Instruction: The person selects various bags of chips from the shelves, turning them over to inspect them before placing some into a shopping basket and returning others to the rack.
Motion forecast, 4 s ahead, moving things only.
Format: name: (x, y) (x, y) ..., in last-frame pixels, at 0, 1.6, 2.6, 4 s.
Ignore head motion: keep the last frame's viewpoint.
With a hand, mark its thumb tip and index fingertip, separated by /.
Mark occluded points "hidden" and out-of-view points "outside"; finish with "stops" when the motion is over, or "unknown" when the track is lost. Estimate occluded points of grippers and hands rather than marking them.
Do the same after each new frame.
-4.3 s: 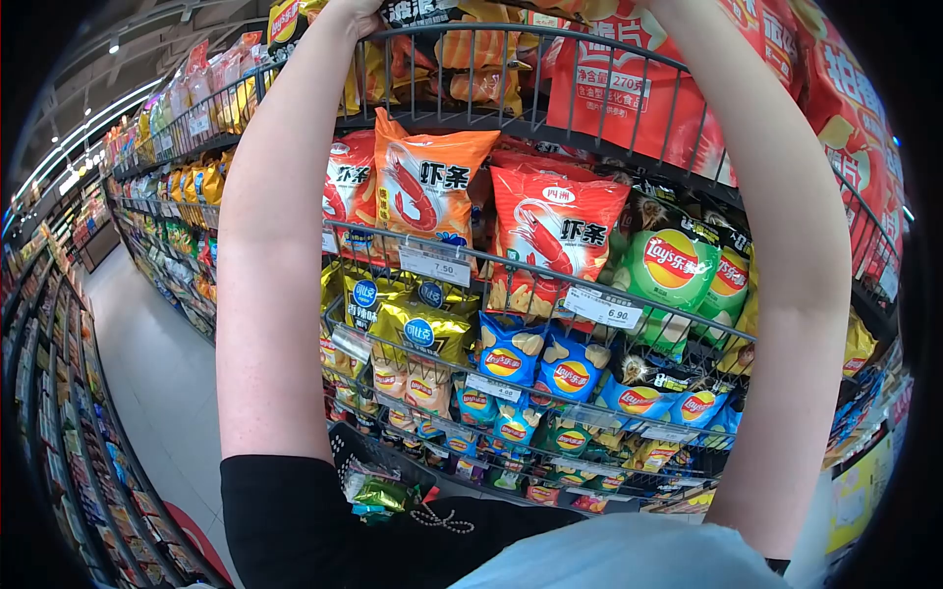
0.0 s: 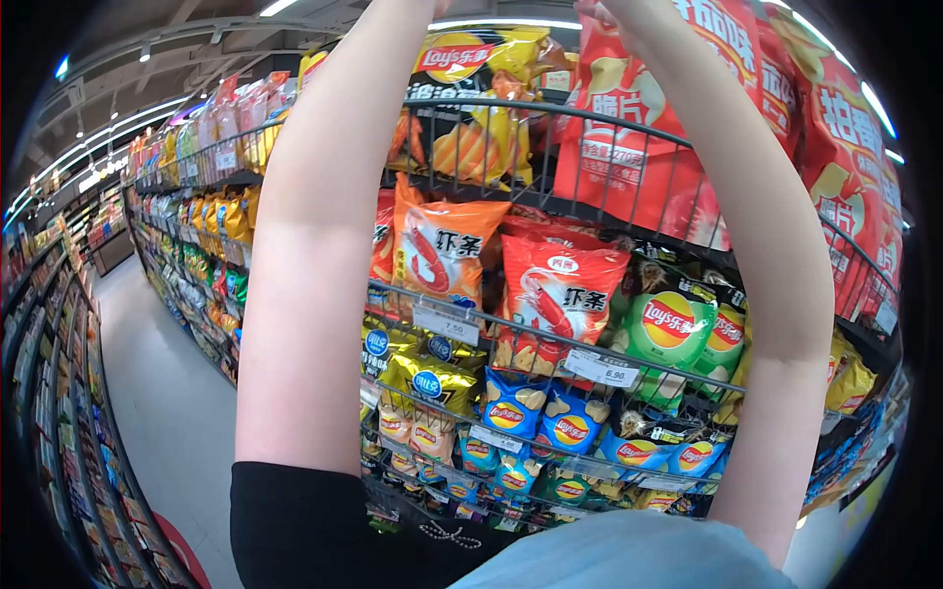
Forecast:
dark green Lay's chip bag: hidden (395, 478) (368, 557) (372, 514)
left hand: outside (394, 325)/(391, 302) (365, 558)/(355, 564) (361, 515)/(359, 527)
right hand: outside (626, 472)/(617, 398) (414, 570)/(400, 559) (411, 537)/(396, 499)

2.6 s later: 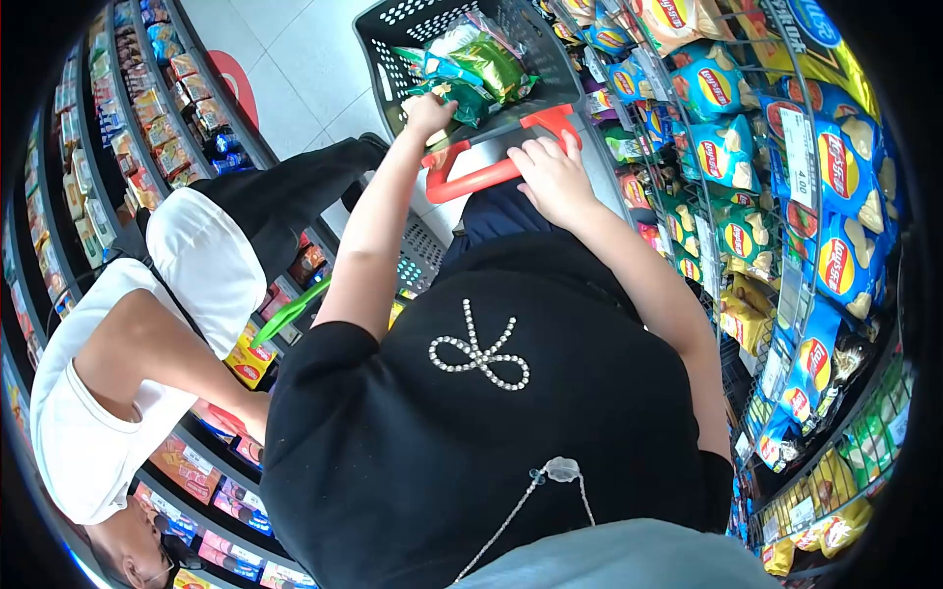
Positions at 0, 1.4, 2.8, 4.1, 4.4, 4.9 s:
dark green Lay's chip bag: (460, 102) (530, 71) (749, 257) (740, 329) (742, 293) (729, 268)
left hand: (457, 104)/(438, 106) (509, 65)/(493, 88) (739, 268)/(755, 215) (664, 265)/(684, 248) (656, 258)/(673, 241) (647, 247)/(663, 230)
right hand: (526, 182)/(518, 156) (582, 169)/(622, 96) (738, 383)/(768, 324) (729, 331)/(747, 348) (734, 303)/(746, 307) (729, 283)/(736, 283)

